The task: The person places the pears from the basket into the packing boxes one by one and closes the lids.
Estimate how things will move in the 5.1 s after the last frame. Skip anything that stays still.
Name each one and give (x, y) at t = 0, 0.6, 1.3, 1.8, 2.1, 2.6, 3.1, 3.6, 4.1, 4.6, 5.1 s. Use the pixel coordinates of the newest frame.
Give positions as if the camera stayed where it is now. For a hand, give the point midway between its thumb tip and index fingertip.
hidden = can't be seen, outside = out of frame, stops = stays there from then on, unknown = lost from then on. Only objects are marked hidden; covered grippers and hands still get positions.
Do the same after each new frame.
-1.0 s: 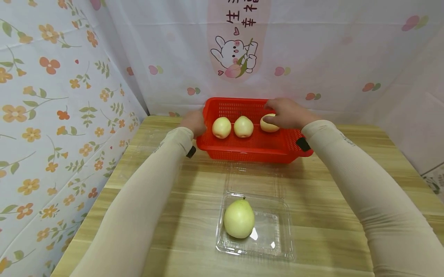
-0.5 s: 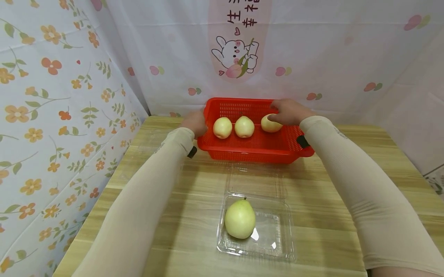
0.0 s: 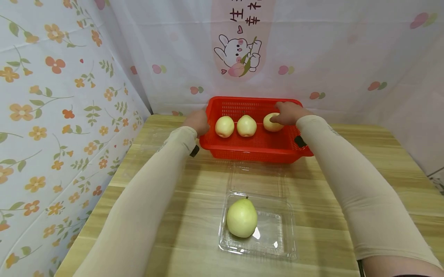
right hand: (275, 115) (272, 120) (273, 121) (273, 124) (273, 125) (272, 125) (273, 128) (273, 128) (268, 126) stops

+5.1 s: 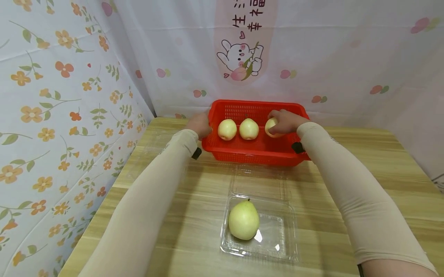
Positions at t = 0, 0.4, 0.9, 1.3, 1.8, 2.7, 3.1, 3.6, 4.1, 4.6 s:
pale yellow pear: (275, 128) (276, 127) (277, 126) (278, 126) (277, 127) (277, 131) (278, 133) (279, 137) (278, 140) (277, 144)
right hand: (272, 126) (274, 126) (274, 126) (275, 126) (276, 126) (276, 131) (277, 133) (278, 137) (277, 141) (276, 145)

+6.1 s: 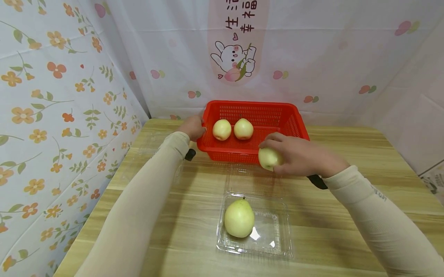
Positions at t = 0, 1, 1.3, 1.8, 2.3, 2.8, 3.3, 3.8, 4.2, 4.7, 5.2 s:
pale yellow pear: (271, 157) (270, 173) (270, 178) (271, 190) (267, 204) (265, 216) (266, 219) (266, 229) stops
right hand: (271, 161) (270, 177) (271, 182) (270, 193) (267, 207) (265, 219) (266, 226) (265, 233) (265, 238) (265, 235) (264, 225)

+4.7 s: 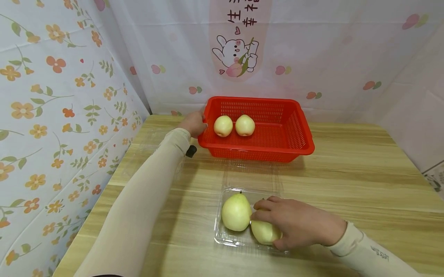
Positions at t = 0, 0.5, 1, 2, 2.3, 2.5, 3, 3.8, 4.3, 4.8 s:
pale yellow pear: (266, 227) (267, 227) (266, 226) (266, 226) (266, 226) (266, 226) (266, 226) (269, 235) (270, 238) (270, 239)
yellow-green pear: (237, 212) (237, 212) (237, 212) (237, 212) (237, 212) (237, 212) (237, 212) (239, 222) stops
clear plastic clamshell box: (253, 211) (253, 211) (253, 211) (253, 211) (253, 211) (253, 211) (254, 214) (257, 219) stops
left hand: (207, 126) (208, 126) (208, 125) (215, 158) (223, 173) (227, 181) (227, 188) (225, 192) stops
right hand: (266, 232) (266, 222) (281, 185) (295, 181) (290, 186) (287, 189) (284, 194) (287, 197) (288, 199) (290, 200)

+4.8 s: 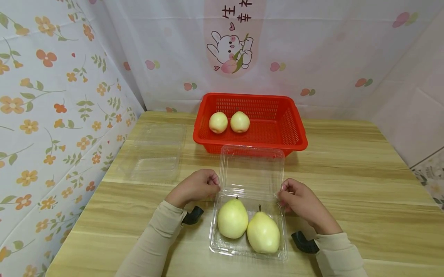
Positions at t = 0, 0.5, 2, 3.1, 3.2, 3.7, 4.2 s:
pale yellow pear: (264, 233) (263, 226) (261, 200) (260, 198) (260, 197) (259, 192) (258, 186)
yellow-green pear: (232, 219) (233, 212) (233, 190) (233, 188) (233, 188) (233, 181) (232, 177)
clear plastic clamshell box: (249, 212) (249, 206) (248, 189) (248, 191) (249, 191) (247, 187) (246, 181)
left hand: (219, 190) (221, 184) (217, 158) (220, 168) stops
right hand: (284, 195) (282, 189) (283, 164) (282, 166) (282, 167) (280, 171) (276, 170)

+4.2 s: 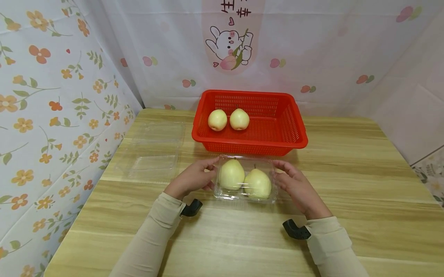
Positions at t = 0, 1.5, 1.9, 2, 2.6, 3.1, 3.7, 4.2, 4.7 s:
right hand: (275, 169) (277, 180) (276, 178) (276, 178) (277, 176) (276, 176) (277, 174) (278, 167) (277, 168)

